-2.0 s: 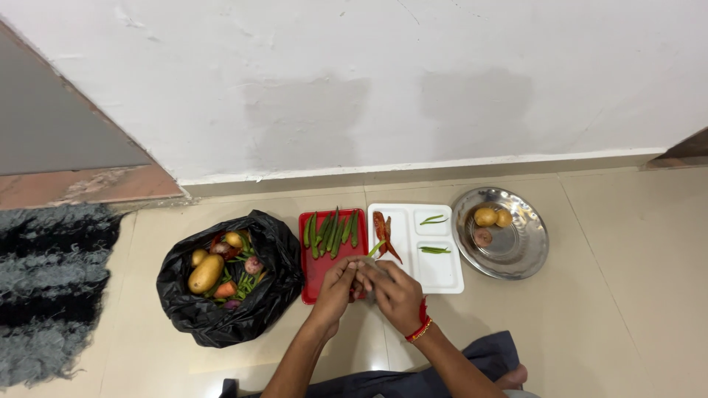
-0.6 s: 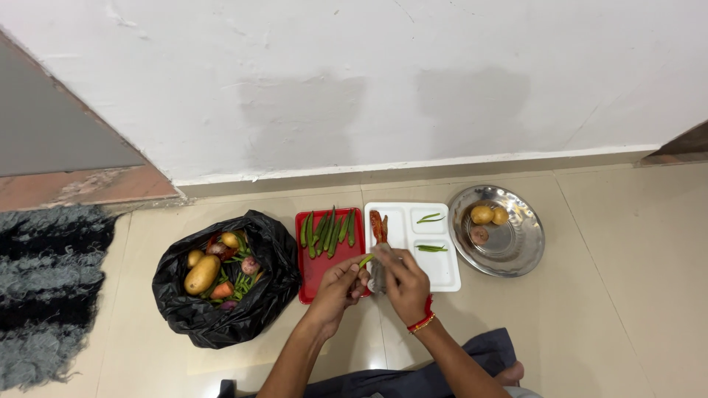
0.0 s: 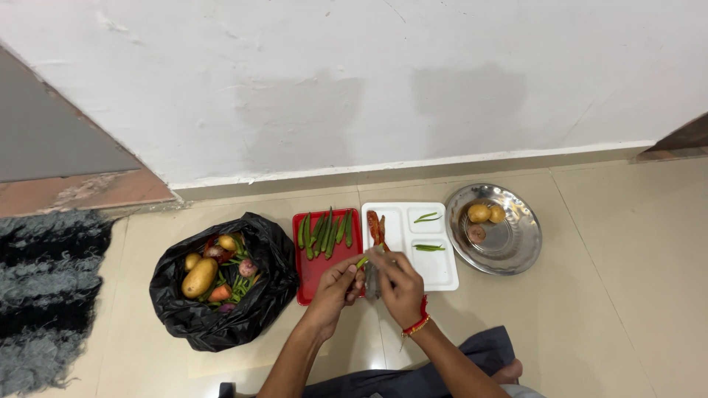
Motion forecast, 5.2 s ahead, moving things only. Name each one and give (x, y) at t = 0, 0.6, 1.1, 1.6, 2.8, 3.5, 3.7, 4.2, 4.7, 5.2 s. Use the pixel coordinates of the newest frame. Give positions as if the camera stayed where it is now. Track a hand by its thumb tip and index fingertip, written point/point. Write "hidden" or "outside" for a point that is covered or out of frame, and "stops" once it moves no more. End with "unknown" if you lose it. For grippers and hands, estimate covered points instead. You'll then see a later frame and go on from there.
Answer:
grey wiping cloth: (373, 279) (372, 280) (477, 244) (468, 244) (373, 279) (383, 281) (371, 280) (358, 295) (374, 283) (365, 293)
light green chili: (363, 262) (363, 261) (395, 262) (422, 248) (430, 246) stops
green okra pod: hidden hidden hidden hidden hidden hidden (286, 264) (353, 267) (360, 271) (366, 262)
left hand: (354, 266)/(368, 257) (352, 267)/(366, 257) (377, 267)/(377, 266) (408, 253)/(408, 249) (244, 280)/(247, 277) (245, 268)/(240, 266) (276, 263)/(286, 263) (347, 281)/(358, 267) (355, 281)/(364, 266) (346, 272)/(360, 280)
right hand: (384, 270)/(371, 250) (380, 274)/(366, 255) (490, 233)/(488, 211) (481, 232)/(481, 212) (370, 272)/(363, 254) (380, 268)/(374, 251) (373, 270)/(366, 253) (369, 289)/(349, 273) (382, 273)/(366, 255) (375, 283)/(356, 264)

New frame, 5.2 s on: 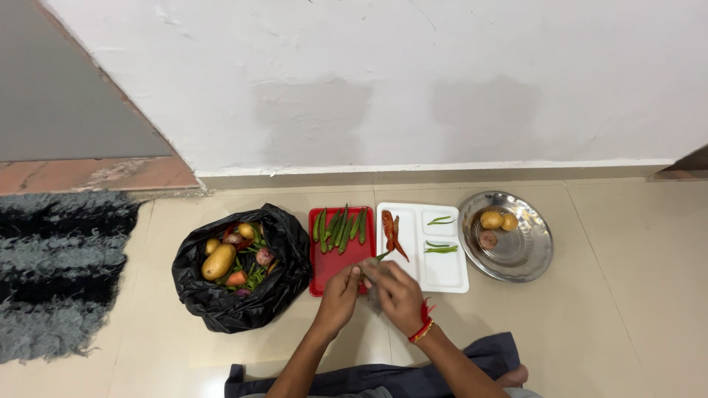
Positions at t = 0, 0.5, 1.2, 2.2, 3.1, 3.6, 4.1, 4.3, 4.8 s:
grey wiping cloth: (374, 290) (381, 277) (381, 277) (372, 289) (381, 278) (383, 276) (375, 290) (384, 273) (379, 279)
left hand: (357, 267)/(369, 277) (361, 265)/(369, 284) (361, 269)/(375, 265) (358, 265)/(374, 271) (361, 268)/(375, 267) (360, 267)/(372, 264) (363, 264)/(375, 275) (360, 268)/(372, 261) (360, 269)/(372, 260)
right hand: (385, 281)/(367, 261) (391, 273)/(374, 252) (394, 272)/(375, 252) (385, 282)/(368, 262) (393, 271)/(377, 249) (393, 271)/(379, 250) (386, 280)/(368, 260) (395, 266)/(382, 246) (389, 275)/(372, 255)

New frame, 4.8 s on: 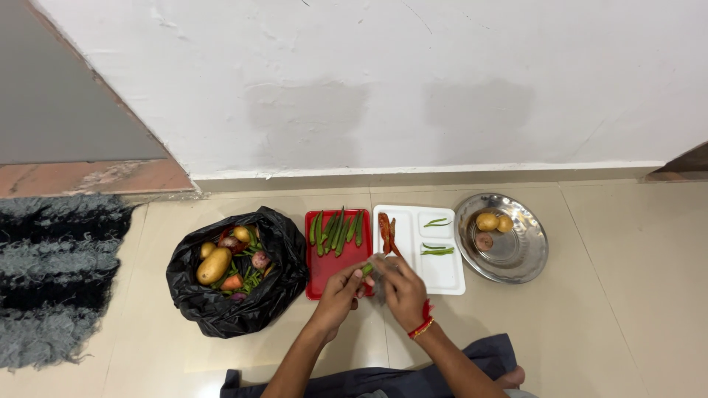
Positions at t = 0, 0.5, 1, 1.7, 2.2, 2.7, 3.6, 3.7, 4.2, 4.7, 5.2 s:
green okra pod: (367, 269) (374, 260) (372, 267) (372, 264) (374, 266) (369, 270) (371, 268) (379, 260) (370, 268) stops
left hand: (360, 272)/(371, 263) (359, 270)/(375, 267) (362, 272)/(373, 267) (362, 270)/(373, 269) (362, 271)/(375, 278) (361, 272)/(374, 267) (359, 269)/(372, 267) (362, 271)/(374, 277) (362, 269)/(377, 267) (357, 270)/(374, 267) (359, 268)/(372, 281)

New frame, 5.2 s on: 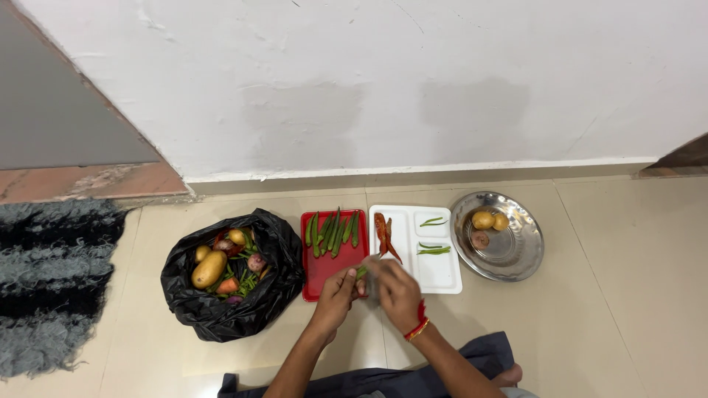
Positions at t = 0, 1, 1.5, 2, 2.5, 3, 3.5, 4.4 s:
green okra pod: (362, 272) (373, 260) (370, 260) (367, 271) (369, 270) (369, 269) (366, 270) (370, 262)
left hand: (353, 270)/(366, 283) (355, 270)/(369, 276) (356, 271)/(372, 278) (359, 274)/(371, 266) (355, 272)/(372, 286) (361, 277)/(372, 266) (358, 274)/(373, 274) (353, 270)/(366, 283)

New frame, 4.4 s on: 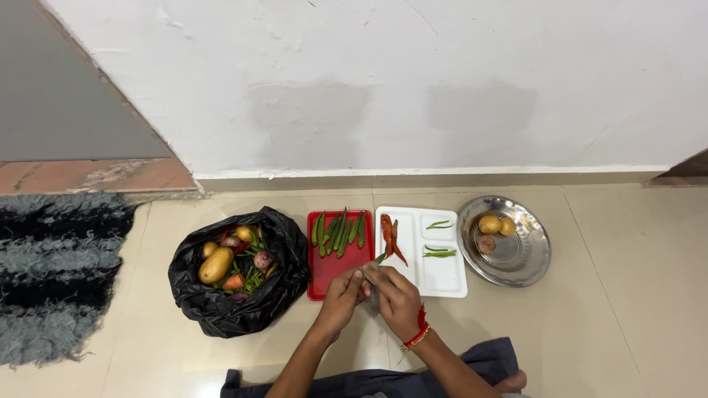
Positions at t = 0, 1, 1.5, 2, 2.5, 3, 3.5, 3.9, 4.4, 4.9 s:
grey wiping cloth: (374, 295) (377, 287) (387, 278) (376, 292) (375, 297) (381, 285) (386, 281) (383, 280) (378, 289) (377, 295)
left hand: (359, 269)/(372, 283) (362, 270)/(366, 290) (364, 273)/(368, 294) (366, 272)/(372, 291) (363, 271)/(380, 279) (365, 271)/(378, 282) (369, 281)/(379, 274) (364, 277)/(378, 271) stops
right hand: (387, 283)/(368, 263) (394, 280)/(374, 259) (398, 272)/(381, 250) (389, 283)/(371, 263) (389, 288)/(370, 268) (394, 275)/(378, 257) (396, 272)/(381, 252) (397, 271)/(380, 251) (392, 282)/(371, 262) (391, 285)/(370, 265)

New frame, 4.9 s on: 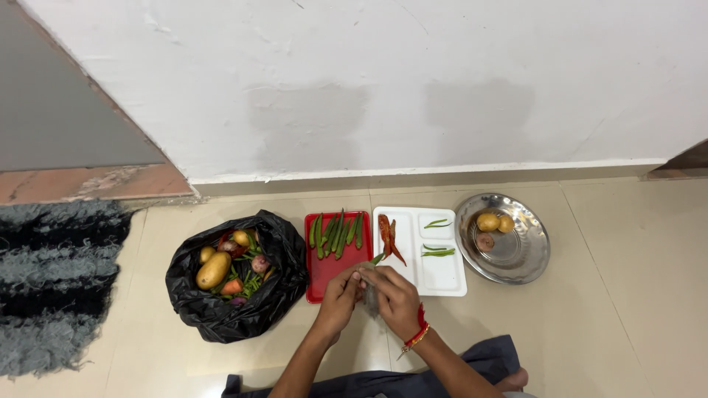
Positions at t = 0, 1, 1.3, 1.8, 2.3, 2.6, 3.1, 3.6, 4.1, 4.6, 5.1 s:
grey wiping cloth: (371, 294) (375, 283) (370, 296) (371, 288) (380, 279) (369, 291) (371, 286) (381, 278) (373, 287) stops
green okra pod: (375, 261) (366, 271) (375, 262) (367, 267) (368, 269) (370, 261) (363, 271) (370, 270) (366, 272) (370, 264) (373, 260)
left hand: (358, 272)/(372, 272) (364, 277)/(374, 280) (359, 271)/(377, 270) (358, 270)/(371, 278) (355, 276)/(372, 277) (355, 271)/(369, 282) (356, 270)/(365, 289) (357, 274)/(367, 294) (359, 276)/(372, 276) (362, 281)/(372, 271) (361, 271)/(369, 286)
right hand: (384, 284)/(363, 265) (392, 277)/(374, 258) (384, 284)/(364, 264) (385, 278)/(367, 260) (390, 270)/(375, 251) (384, 282)/(365, 264) (385, 277)/(368, 260) (391, 270)/(375, 252) (387, 280)/(370, 260) stops

